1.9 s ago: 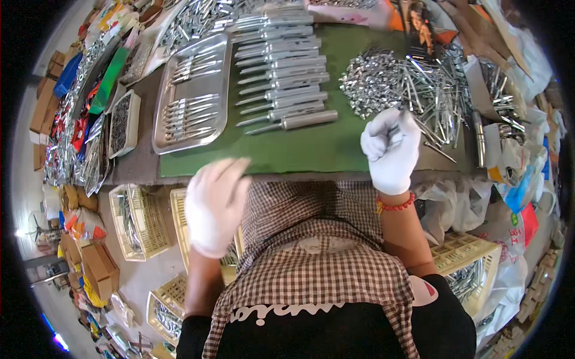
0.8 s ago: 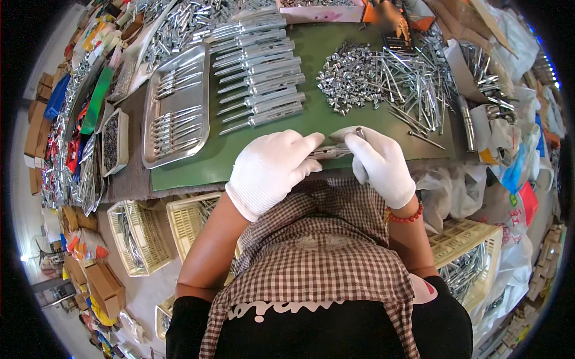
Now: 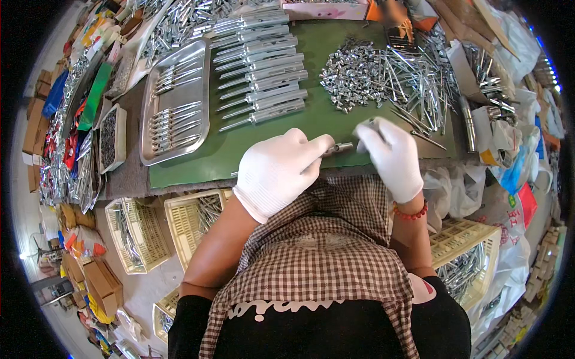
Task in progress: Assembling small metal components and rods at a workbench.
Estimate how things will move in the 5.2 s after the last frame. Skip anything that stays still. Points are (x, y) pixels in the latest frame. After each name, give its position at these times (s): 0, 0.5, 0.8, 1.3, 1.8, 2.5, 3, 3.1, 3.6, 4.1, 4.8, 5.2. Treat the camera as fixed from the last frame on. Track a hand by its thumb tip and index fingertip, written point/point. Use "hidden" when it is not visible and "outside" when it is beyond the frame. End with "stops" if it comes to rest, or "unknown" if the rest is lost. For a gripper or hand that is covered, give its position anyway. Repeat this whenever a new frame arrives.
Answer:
steel tube with pointed rod: (313, 154) (312, 152) (310, 153) (314, 151) (314, 150) (316, 151) (314, 151) (314, 152) (303, 161) (269, 177) hidden hidden
steel tube with pointed rod: (271, 112) (271, 112) (271, 112) (271, 112) (271, 112) (271, 112) (271, 112) (271, 112) (271, 112) (271, 112) (273, 117) (323, 141)
slim metal hand tool: (372, 128) (353, 73) (357, 104) (380, 118) (376, 107) (355, 149) (363, 131) (384, 114) (363, 128) (388, 112) (357, 116) (364, 121)
left hand: (312, 158)/(327, 145) (321, 154)/(329, 143) (318, 155)/(326, 144) (319, 154)/(329, 142) (318, 155)/(327, 144) (321, 155)/(328, 144) (324, 156)/(329, 140) (325, 156)/(331, 141) (322, 157)/(319, 152) (288, 178)/(282, 168) (274, 123)/(272, 108) (328, 156)/(330, 129)
right hand: (359, 129)/(362, 138) (354, 73)/(354, 71) (356, 106)/(351, 99) (366, 115)/(370, 112) (371, 108)/(377, 106) (345, 149)/(348, 147) (347, 132)/(352, 132) (360, 112)/(354, 123) (374, 106)/(345, 138) (402, 95)/(376, 120) (348, 116)/(330, 112) (357, 119)/(339, 122)

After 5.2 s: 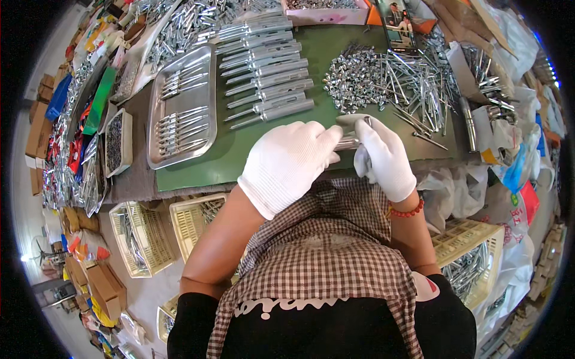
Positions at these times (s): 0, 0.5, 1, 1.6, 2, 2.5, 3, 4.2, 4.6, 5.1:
steel tube with pointed rod: (328, 145) (323, 154) (320, 154) (321, 152) (321, 153) (321, 152) (320, 152) (316, 155) (307, 161) hidden
slim metal hand tool: (367, 126) (366, 138) (377, 104) (354, 87) (359, 145) (384, 117) (375, 128) (384, 113) (373, 131) (369, 127)
left hand: (332, 160)/(334, 134) (316, 163)/(332, 141) (322, 157)/(332, 147) (322, 155)/(330, 145) (323, 158)/(329, 146) (323, 158)/(331, 146) (323, 156)/(332, 147) (329, 158)/(336, 142) (329, 156)/(327, 150) (224, 227)/(217, 218)
right hand: (360, 124)/(343, 127) (351, 141)/(354, 152) (368, 105)/(370, 103) (356, 90)/(355, 85) (349, 145)/(351, 137) (372, 115)/(376, 112) (368, 126)/(371, 121) (398, 94)/(370, 115) (391, 107)/(361, 137) (392, 100)/(365, 124)

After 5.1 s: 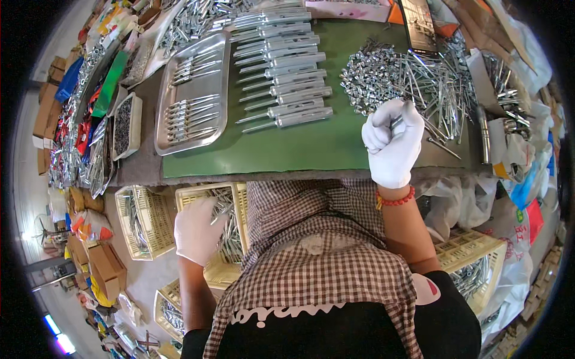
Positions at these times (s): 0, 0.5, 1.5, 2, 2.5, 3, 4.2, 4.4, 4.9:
steel tube with pointed rod: (296, 119) (297, 118) (330, 149) (333, 147) (330, 143) (329, 143) (409, 141) (412, 132) (425, 124)
slim metal hand tool: (385, 126) (381, 121) (381, 135) (390, 131) (379, 75) (392, 101) (440, 159) (440, 154) (446, 131)
thin steel rod: hidden hidden hidden hidden hidden hidden (414, 131) (426, 130) (445, 110)
left hand: (229, 215)/(222, 205) (307, 125)/(307, 115) (333, 153)/(351, 138) (333, 151)/(346, 141) (335, 148)/(341, 137) (334, 146)/(338, 135) (417, 131)/(416, 138) (411, 118)/(412, 125) (433, 121)/(431, 124)
right hand: (411, 101)/(382, 123) (372, 121)/(358, 113) (368, 141)/(367, 144) (378, 132)/(379, 130) (383, 79)/(385, 76) (385, 99)/(384, 91) (428, 151)/(434, 148) (431, 150)/(441, 139) (441, 129)/(448, 126)

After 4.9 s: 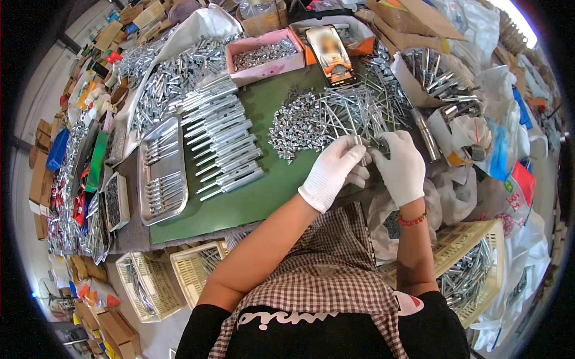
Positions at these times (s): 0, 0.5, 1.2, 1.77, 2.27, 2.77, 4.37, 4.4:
steel tube with pointed rod: (357, 150) (355, 149) (352, 148) (351, 148) (352, 147) (350, 147) (346, 152) (342, 152)
slim metal hand tool: (383, 147) (380, 121) (394, 132) (396, 138) (397, 140) (385, 142) hidden hidden
thin steel rod: (376, 128) (370, 112) (378, 123) (377, 128) (379, 130) (368, 132) hidden hidden
left hand: (360, 145)/(364, 148) (356, 147)/(364, 145) (351, 144)/(365, 139) (349, 146)/(365, 142) (348, 144)/(365, 141) (349, 144)/(363, 144) (344, 164)/(352, 160) (343, 165)/(351, 162)
right hand: (377, 148)/(383, 141) (376, 120)/(385, 115) (380, 129)/(382, 121) (377, 127)/(381, 122) (377, 129)/(381, 123) (370, 131)/(372, 126) (511, 125)/(514, 124) (510, 123)/(513, 121)

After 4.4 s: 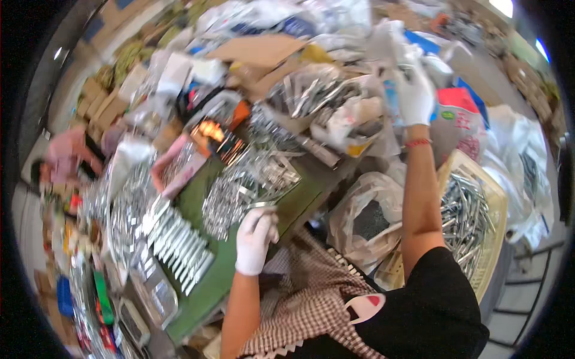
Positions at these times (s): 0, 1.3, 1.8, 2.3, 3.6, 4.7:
steel tube with pointed rod: (261, 206) hidden hidden (207, 265) (245, 267) (243, 275)
slim metal hand tool: hidden hidden hidden (197, 231) (281, 202) (252, 262)
thin steel rod with thick end: hidden (150, 259) (151, 267) (189, 239) (254, 218) (240, 261)
left hand: (267, 216)/(273, 210) (229, 263)/(222, 259) (228, 266)/(220, 258) (212, 273)/(200, 267) (250, 274)/(239, 259) (254, 278)/(245, 265)
right hand: (396, 71)/(401, 66) (150, 264)/(151, 259) (149, 272)/(150, 266) (176, 222)/(174, 218) (255, 208)/(249, 168) (249, 277)/(225, 264)

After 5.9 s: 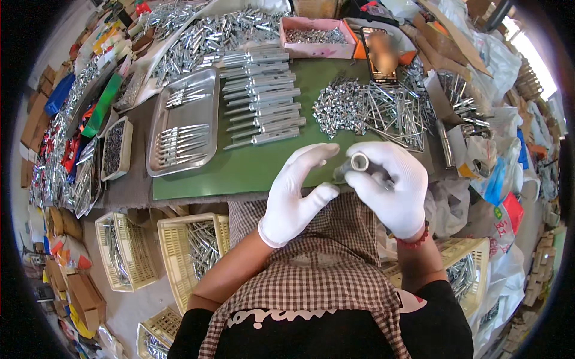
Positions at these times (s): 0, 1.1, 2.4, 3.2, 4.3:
steel tube with pointed rod: (351, 167) (324, 170) (318, 169) stops
slim metal hand tool: (384, 180) (367, 164) (371, 134) (372, 147) (352, 164)
left hand: (340, 195)/(331, 148) (318, 176)/(334, 159) (324, 172)/(327, 165) (324, 172)/(329, 161) (325, 173)/(329, 161)
right hand: (350, 176)/(353, 157) (353, 165)/(349, 167) (366, 134)/(368, 129) (365, 146)/(368, 142) (346, 164)/(351, 163)

